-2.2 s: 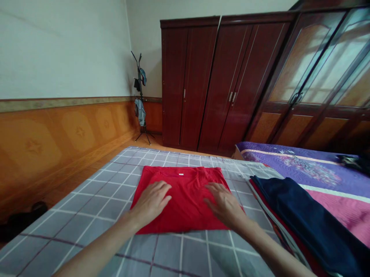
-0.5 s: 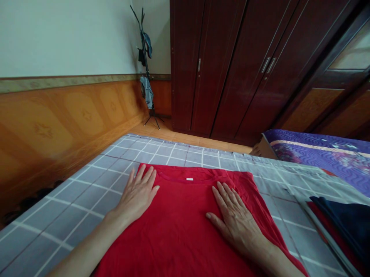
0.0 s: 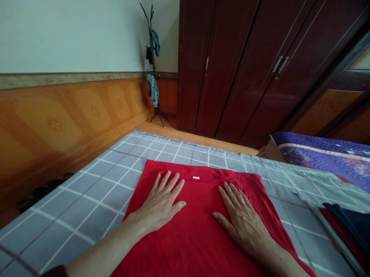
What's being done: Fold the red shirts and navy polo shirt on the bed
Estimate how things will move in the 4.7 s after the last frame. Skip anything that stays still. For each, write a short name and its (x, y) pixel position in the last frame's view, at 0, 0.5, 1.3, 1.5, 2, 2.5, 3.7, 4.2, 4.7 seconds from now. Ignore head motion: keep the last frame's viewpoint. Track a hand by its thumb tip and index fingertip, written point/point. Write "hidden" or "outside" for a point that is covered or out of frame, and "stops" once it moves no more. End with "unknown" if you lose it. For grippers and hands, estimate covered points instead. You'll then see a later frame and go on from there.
left hand: (185, 204)/(185, 182) (186, 209)/(187, 186) (185, 211)/(185, 185) (186, 212)/(185, 185) (211, 271)/(213, 225) (149, 265)/(160, 224) (184, 216)/(186, 192) (177, 224)/(183, 196) (178, 224)/(182, 195)
right hand: (214, 213)/(219, 188) (189, 217)/(191, 191) (176, 264)/(178, 219) outside/(217, 247) (214, 249)/(212, 220) outside/(270, 240) (194, 211)/(201, 184) (224, 183)/(231, 171) (228, 184)/(223, 179)

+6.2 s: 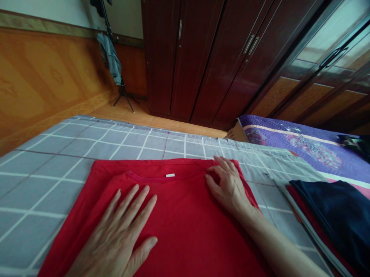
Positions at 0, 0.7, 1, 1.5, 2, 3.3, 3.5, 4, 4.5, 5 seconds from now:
left hand: (146, 241)/(151, 204) (153, 238)/(156, 198) (152, 240)/(155, 197) (144, 237)/(141, 188) (125, 205)/(122, 173) outside outside outside outside outside
right hand: (210, 174)/(208, 171) (206, 175)/(205, 165) (201, 179)/(199, 166) (206, 173)/(208, 161) (209, 188)/(213, 168) outside/(169, 248) (246, 257)/(252, 219) (217, 184)/(225, 168) (221, 176)/(227, 162) (34, 272)/(67, 212)

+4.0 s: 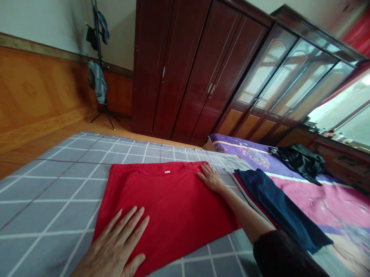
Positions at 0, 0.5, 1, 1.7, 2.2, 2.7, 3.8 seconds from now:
red T-shirt: (166, 206) (166, 206) (166, 206) (166, 206) (172, 205) (156, 213) (136, 213)
left hand: (140, 254)/(149, 223) (139, 249)/(150, 219) (137, 252)/(148, 219) (137, 253)/(150, 218) (117, 206)/(123, 193) (98, 188)/(107, 188) (110, 207)/(113, 182)
right hand: (197, 175)/(201, 166) (199, 172)/(202, 163) (109, 215)/(110, 192) (201, 176)/(206, 168) (216, 200)/(223, 204) (181, 181)/(176, 174) (166, 251)/(158, 247)

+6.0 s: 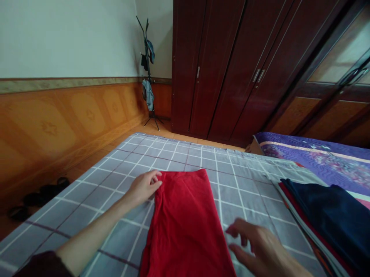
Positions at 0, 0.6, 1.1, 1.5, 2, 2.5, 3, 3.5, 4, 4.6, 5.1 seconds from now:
red T-shirt: (184, 223) (182, 213) (182, 214) (181, 219) stops
left hand: (160, 183)/(163, 178) (163, 175)/(163, 177) (162, 169)/(163, 170) (190, 204)/(188, 178) (174, 185)/(168, 170) (179, 194)/(172, 174) (195, 222)/(182, 190) (183, 203)/(176, 182) (174, 193)/(170, 177) (177, 233)/(168, 202) (186, 262)/(175, 211)
right hand: (231, 222)/(226, 220) (205, 174)/(204, 175) (208, 172)/(205, 173) (180, 209)/(183, 179) (192, 189)/(201, 172) (191, 191)/(197, 173) (185, 206)/(186, 184) (186, 202)/(190, 181) (186, 202)/(190, 181) (186, 202)/(190, 181) (177, 245)/(175, 207)

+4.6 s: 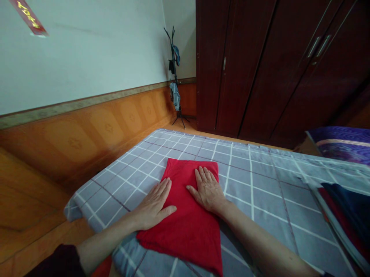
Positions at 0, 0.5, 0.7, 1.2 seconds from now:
left hand: (175, 208)/(173, 183) (179, 233)/(176, 191) (172, 233)/(171, 191) (177, 262)/(179, 203)
right hand: (188, 186)/(196, 170) (172, 215)/(176, 188) (188, 209)/(195, 184) (180, 248)/(180, 208)

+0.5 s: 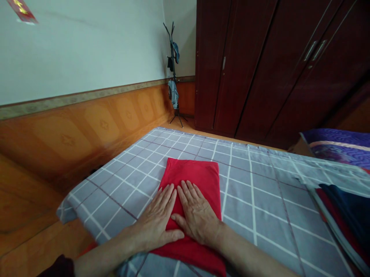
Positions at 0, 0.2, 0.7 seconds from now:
left hand: (181, 235)/(178, 191) (174, 234)/(172, 192) (181, 265)/(182, 204)
right hand: (174, 217)/(177, 188) (190, 210)/(196, 184) (182, 250)/(183, 210)

